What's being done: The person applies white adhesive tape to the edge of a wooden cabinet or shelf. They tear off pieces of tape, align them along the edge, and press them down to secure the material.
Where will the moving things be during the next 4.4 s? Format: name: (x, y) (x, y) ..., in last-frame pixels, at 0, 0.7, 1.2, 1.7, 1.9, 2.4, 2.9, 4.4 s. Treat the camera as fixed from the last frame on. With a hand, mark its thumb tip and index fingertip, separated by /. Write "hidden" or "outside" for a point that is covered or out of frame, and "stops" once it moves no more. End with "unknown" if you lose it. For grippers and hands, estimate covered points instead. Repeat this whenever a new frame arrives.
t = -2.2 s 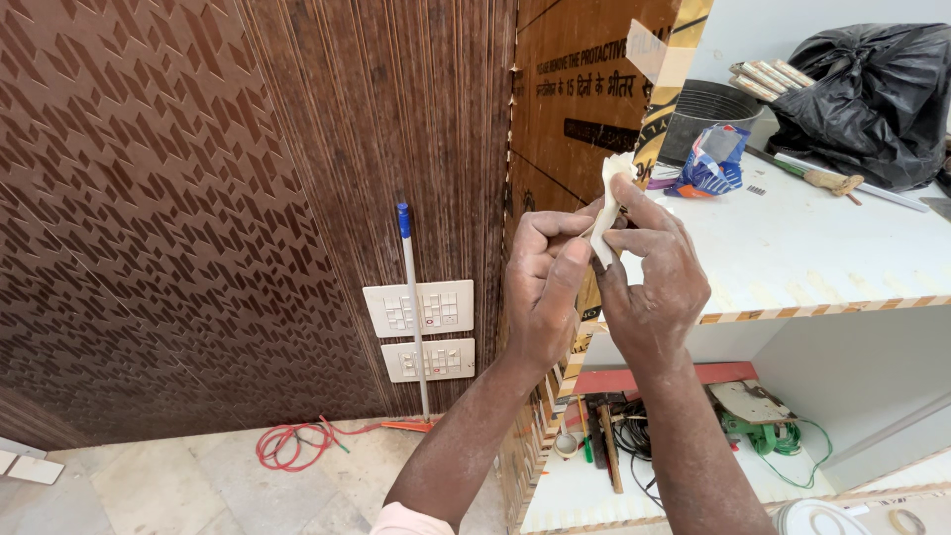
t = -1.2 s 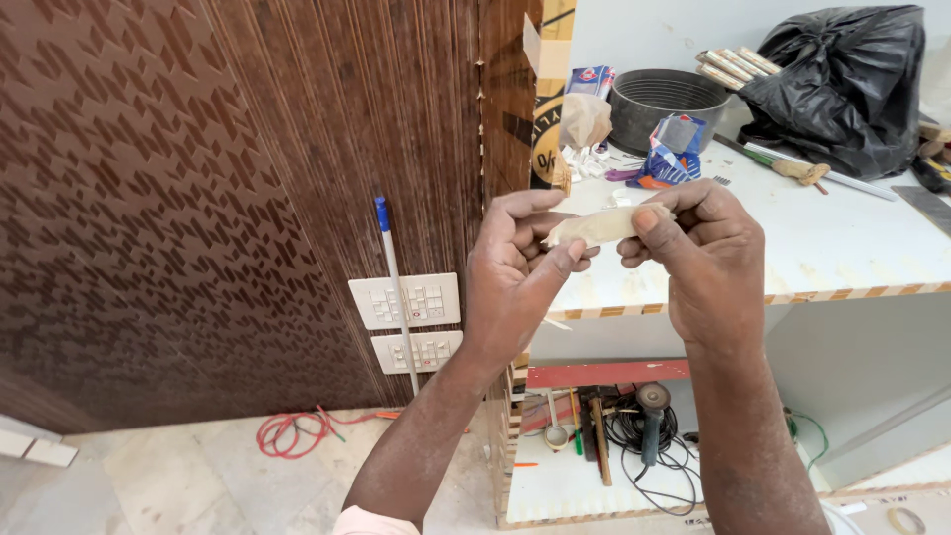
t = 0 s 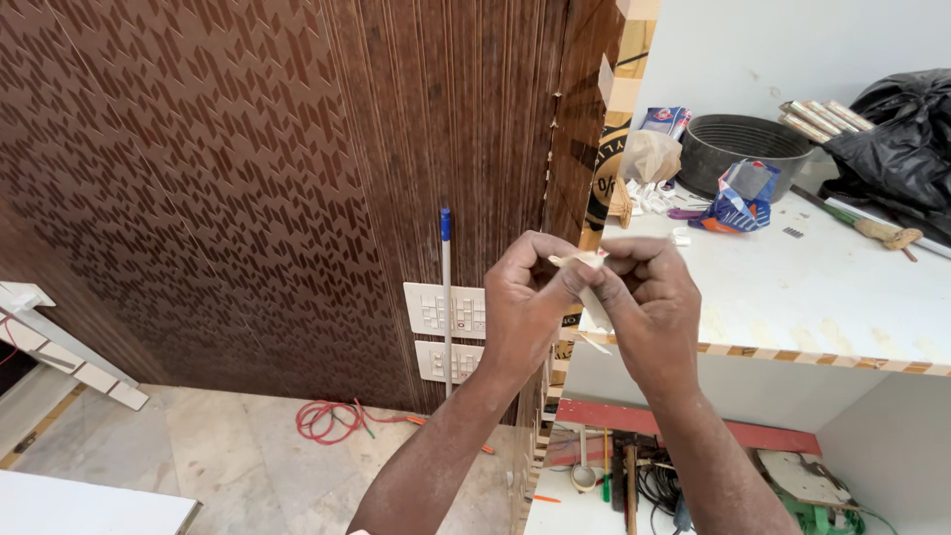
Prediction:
layered wad of masking tape: (585, 276) (594, 227) (524, 159) (553, 44) (586, 19) (600, 9) (557, 10) (598, 86)
left hand: (590, 264)/(581, 260) (583, 207)/(589, 186) (561, 148)/(530, 116) (582, 25)/outside (617, 10)/(617, 3) outside/(611, 47) outside/(592, 8) (611, 72)/(593, 64)
right hand: (592, 271)/(607, 253) (601, 226)/(615, 211) (629, 132)/(645, 91) (615, 112)/(642, 70) (617, 116)/(639, 73) (616, 116)/(640, 74) (597, 107)/(624, 65) (582, 110)/(625, 57)

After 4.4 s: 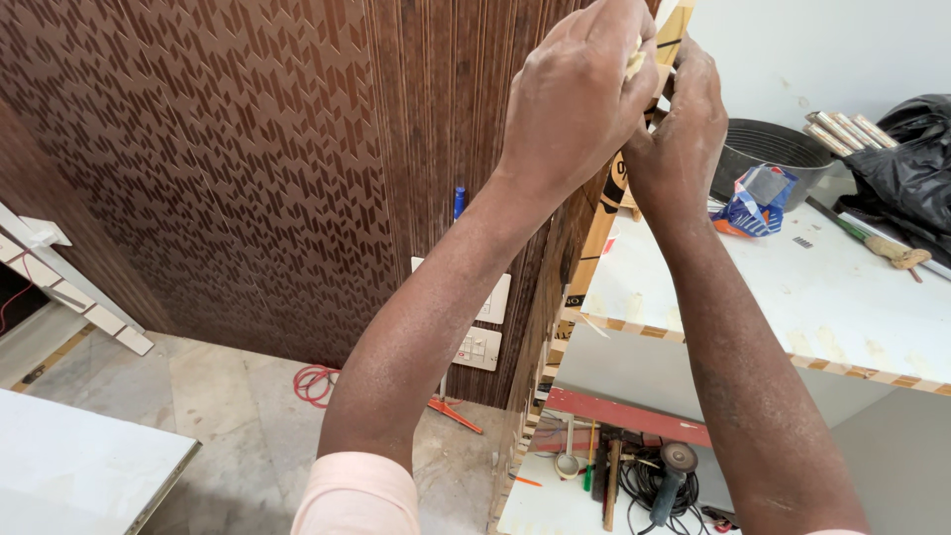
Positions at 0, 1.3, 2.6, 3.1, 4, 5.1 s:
layered wad of masking tape: (635, 62) (635, 7) (578, 111) (564, 124) (551, 134) (552, 142)
short masking tape strip: hidden (744, 5) (592, 120) (569, 105) hidden hidden
left hand: (650, 49)/(633, 39) outside/(662, 9) (564, 86)/(571, 72) (540, 96)/(557, 82) (557, 96)/(554, 80) (555, 98)/(550, 107)
right hand: (615, 91)/(664, 41) (764, 4)/outside (594, 146)/(608, 152) (583, 155)/(594, 158) (559, 170)/(571, 170) (540, 228)/(562, 204)

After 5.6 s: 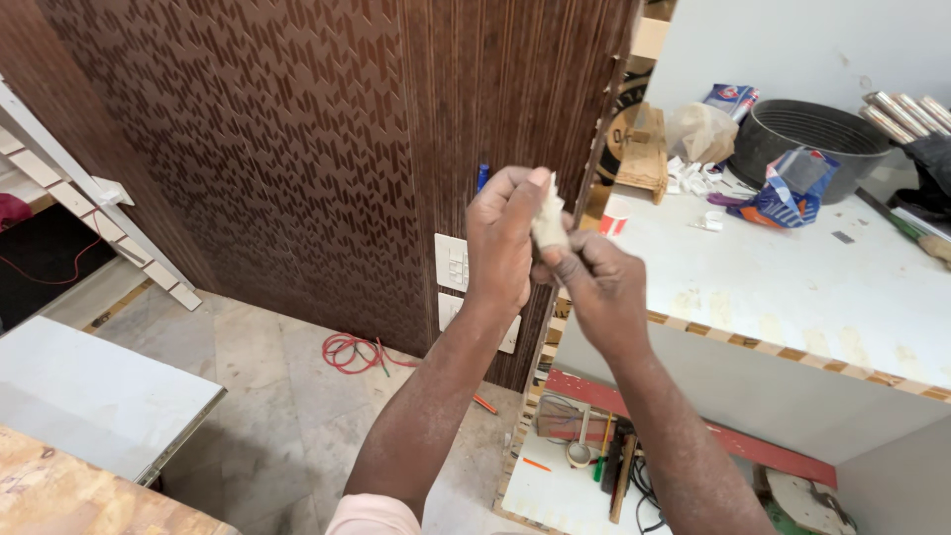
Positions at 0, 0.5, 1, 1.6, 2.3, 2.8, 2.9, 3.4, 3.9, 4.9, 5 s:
layered wad of masking tape: (548, 220) (645, 246) (663, 242) (660, 248) (659, 251) (656, 250) (655, 251) (656, 251) (630, 254) (629, 246) (631, 246)
narrow masking tape strip: (585, 306) (585, 306) (585, 306) (566, 312) (565, 314) (551, 299) stops
left hand: (540, 176)/(546, 191) (598, 241)/(557, 202) (579, 294)/(558, 297) (561, 330)/(563, 340) (574, 311)/(556, 291) (567, 297)/(557, 279) stops
right hand: (550, 251)/(548, 257) (657, 264)/(666, 270) (657, 265)/(673, 264) (646, 272)/(671, 264) (649, 274)/(671, 266) (645, 271)/(668, 262) (644, 271)/(668, 260) (645, 270)/(668, 262) (603, 302)/(636, 261) (602, 297)/(638, 249) (605, 296)/(640, 250)

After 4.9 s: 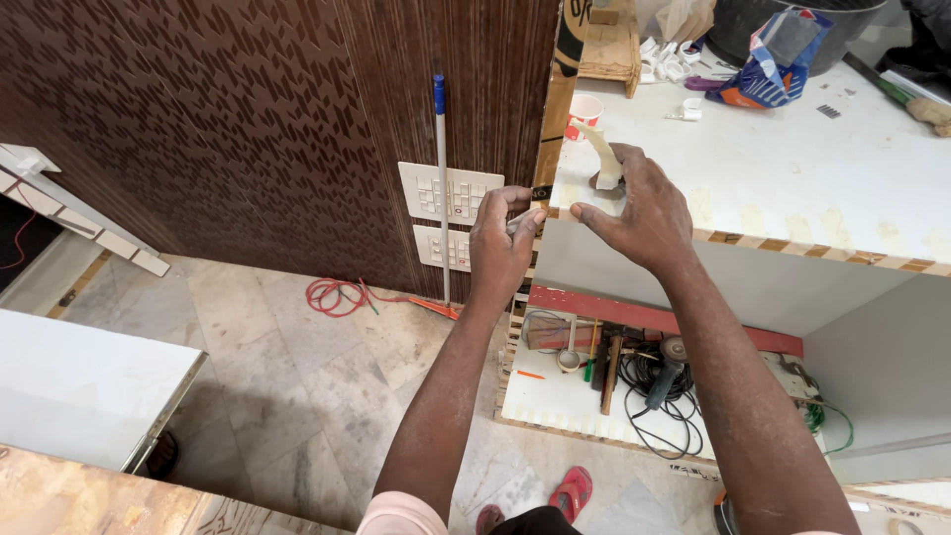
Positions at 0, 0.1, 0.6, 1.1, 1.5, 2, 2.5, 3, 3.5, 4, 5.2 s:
layered wad of masking tape: (602, 150) (604, 150) (602, 133) (597, 124) (605, 112) (587, 130) (590, 121) (596, 117) (602, 131) (600, 143) (580, 280)
narrow masking tape strip: (522, 220) (523, 219) (524, 219) (523, 221) (527, 208) (521, 223) (528, 218) (528, 227) (502, 198) (479, 175) (599, 311)
left hand: (540, 212)/(527, 195) (540, 212)/(527, 195) (541, 212)/(528, 195) (539, 213)/(527, 197) (531, 212)/(526, 199) (537, 216)/(524, 217) (517, 225)/(518, 227) (537, 230)/(524, 230) (483, 194)/(487, 200) (464, 174)/(468, 176) (597, 314)/(562, 275)
right hand: (577, 211)/(611, 153) (580, 210)/(614, 153) (568, 197)/(613, 140) (566, 184)/(610, 135) (575, 173)/(612, 131) (555, 198)/(598, 134) (546, 203)/(601, 127) (567, 188)/(602, 122) (584, 165)/(606, 148) (584, 174)/(604, 153) (601, 291)/(581, 301)

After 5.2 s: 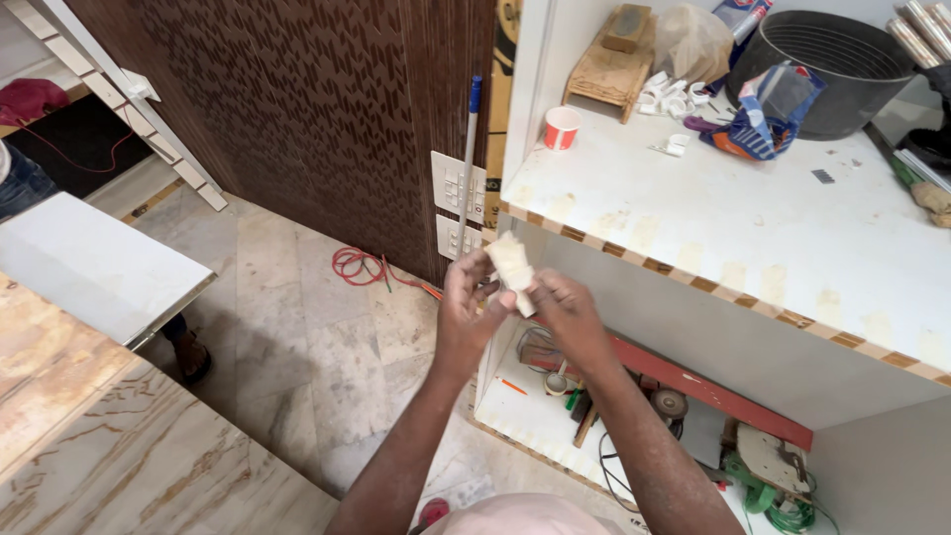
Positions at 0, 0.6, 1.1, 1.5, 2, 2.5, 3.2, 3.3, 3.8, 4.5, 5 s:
layered wad of masking tape: (511, 266) (505, 311) (459, 319) (448, 304) (487, 311) (569, 308) (614, 320) (616, 324) (701, 309) (846, 284) (880, 304)
left hand: (513, 297)/(495, 257) (503, 303)/(509, 301) (450, 300)/(453, 292) (438, 302)/(448, 293) (492, 312)/(490, 315) (565, 314)/(585, 305) (605, 326)/(619, 297) (616, 332)/(628, 310) (679, 335)/(716, 324) (844, 323)/(858, 308) (871, 342)/(878, 319)
right hand: (530, 282)/(514, 289) (518, 316)/(515, 332) (467, 330)/(469, 330) (455, 310)/(456, 309) (492, 316)/(499, 321) (567, 321)/(556, 325) (618, 337)/(608, 344) (617, 339)/(611, 354) (762, 374)/(812, 344) outside (938, 375)/(918, 339)

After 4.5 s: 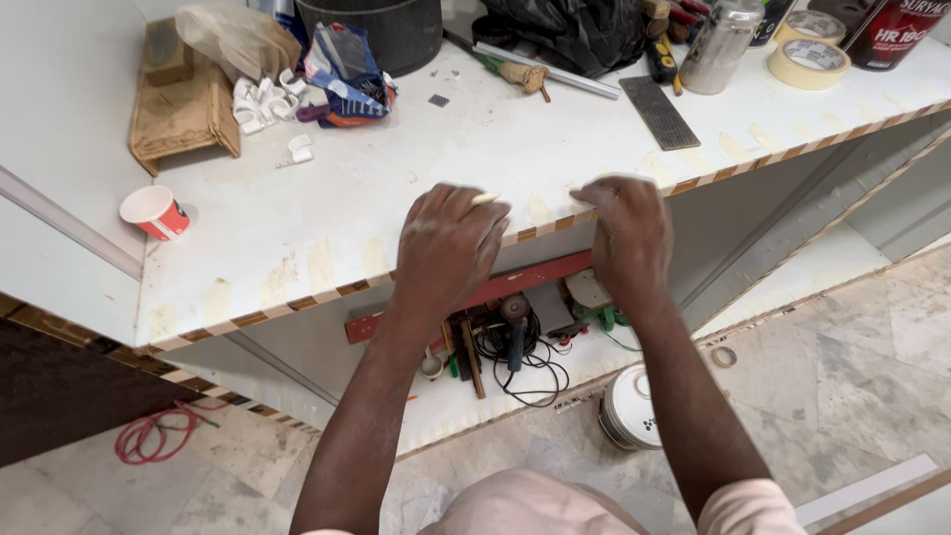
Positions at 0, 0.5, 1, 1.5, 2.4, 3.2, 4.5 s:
layered wad of masking tape: (483, 199) (518, 192) (513, 194) (509, 199) (506, 196) (482, 344) hidden
left hand: (503, 228)/(502, 211) (530, 224)/(526, 201) (531, 227)/(523, 203) (527, 229)/(518, 206) (526, 226)/(517, 204) (480, 352)/(494, 322) (236, 399)/(219, 365)
right hand: (604, 205)/(578, 195) (584, 209)/(561, 191) (590, 221)/(553, 202) (774, 150)/(737, 136) (744, 184)/(726, 148) (588, 289)/(587, 270) (261, 373)/(249, 354)

